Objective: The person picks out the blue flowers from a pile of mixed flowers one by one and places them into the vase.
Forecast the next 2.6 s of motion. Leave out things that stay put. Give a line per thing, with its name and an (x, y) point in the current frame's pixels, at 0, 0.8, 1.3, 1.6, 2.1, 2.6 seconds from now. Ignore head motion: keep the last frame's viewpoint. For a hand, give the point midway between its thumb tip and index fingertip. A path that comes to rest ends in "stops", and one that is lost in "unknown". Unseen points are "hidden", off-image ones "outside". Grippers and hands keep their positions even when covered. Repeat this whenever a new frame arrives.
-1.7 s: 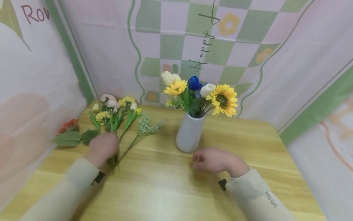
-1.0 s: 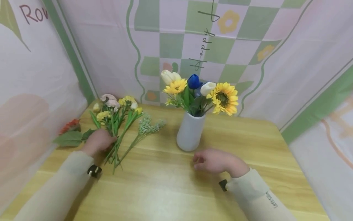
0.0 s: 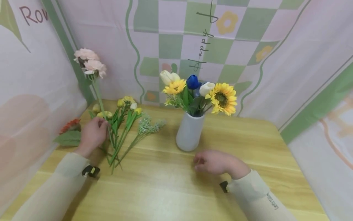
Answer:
pink peony stem with bud: (93, 66) (132, 79) (199, 114) (203, 106) (220, 59) (238, 9)
left hand: (114, 122) (150, 145) (175, 168) (184, 172) (177, 175) (169, 170)
right hand: (202, 166) (191, 158) (186, 146) (191, 138) unknown

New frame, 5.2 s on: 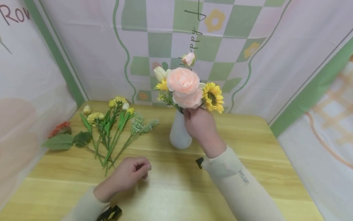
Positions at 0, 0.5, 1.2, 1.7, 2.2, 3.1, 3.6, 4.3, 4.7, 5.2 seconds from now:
yellow tulip: (121, 126) (121, 126) (121, 126) (119, 126) (107, 101) (195, 137) (202, 150) (243, 140) (269, 129) (267, 111)
left hand: (158, 170) (125, 157) (112, 159) (113, 154) (112, 146) (155, 167) (167, 176) (163, 178) (149, 170) (137, 166)
right hand: (193, 109) (216, 142) (226, 156) (227, 160) (221, 161) (196, 161) (200, 162) (224, 146) (246, 128) (241, 110)

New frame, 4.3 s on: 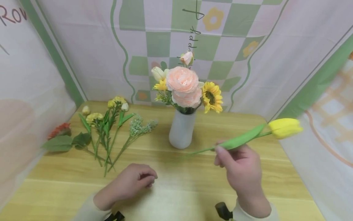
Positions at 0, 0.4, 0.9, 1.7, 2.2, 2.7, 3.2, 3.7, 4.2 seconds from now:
yellow tulip: (243, 139) (268, 128) (267, 110) (206, 108) (199, 107) (197, 106) (197, 105) (197, 103) (196, 102)
left hand: (163, 178) (149, 170) (136, 166) (155, 162) (153, 166) (152, 167) (148, 167) (144, 166) (124, 157)
right hand: (223, 145) (245, 127) (240, 109) (203, 116) (203, 117) (201, 114) (200, 116) stops

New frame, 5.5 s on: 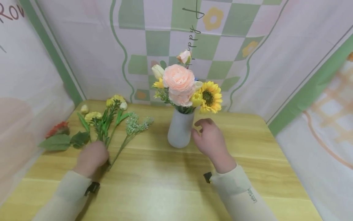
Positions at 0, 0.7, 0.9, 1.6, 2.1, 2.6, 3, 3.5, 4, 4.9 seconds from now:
yellow carnation: (112, 110) (84, 97) (69, 72) (200, 126) (206, 141) (232, 119) (309, 113) (311, 127) (266, 123) (207, 113)
left hand: (111, 156) (95, 135) (94, 133) (142, 159) (154, 171) (163, 168) (157, 162) (156, 156) (155, 158) (152, 158)
right hand: (202, 127) (201, 131) (200, 136) (169, 152) (183, 146) (203, 137) (260, 115) (279, 111) (227, 107) (204, 112)

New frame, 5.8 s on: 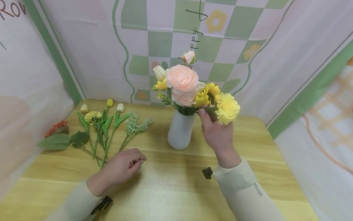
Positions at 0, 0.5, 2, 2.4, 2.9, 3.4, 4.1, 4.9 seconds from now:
white tulip: (116, 123) (116, 123) (118, 124) (108, 109) (116, 89) (144, 99) (188, 123) (252, 138)
left hand: (152, 160) (141, 158) (113, 157) (115, 144) (128, 141) (148, 153) (169, 172) (173, 176)
right hand: (208, 109) (215, 111) (242, 122) (239, 126) (204, 151) (177, 159) (177, 146) (227, 143)

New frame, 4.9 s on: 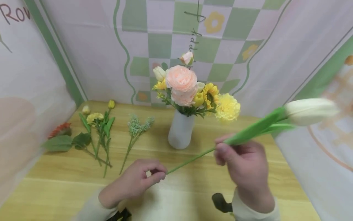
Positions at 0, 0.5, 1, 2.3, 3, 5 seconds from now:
white tulip: (248, 135) (310, 124) (270, 101) (259, 96) (222, 74) (203, 101)
left hand: (173, 175) (170, 155) (166, 160) (163, 160) (161, 160) (159, 161)
right hand: (225, 141) (293, 115) (258, 99) (233, 104) (215, 91) (217, 102)

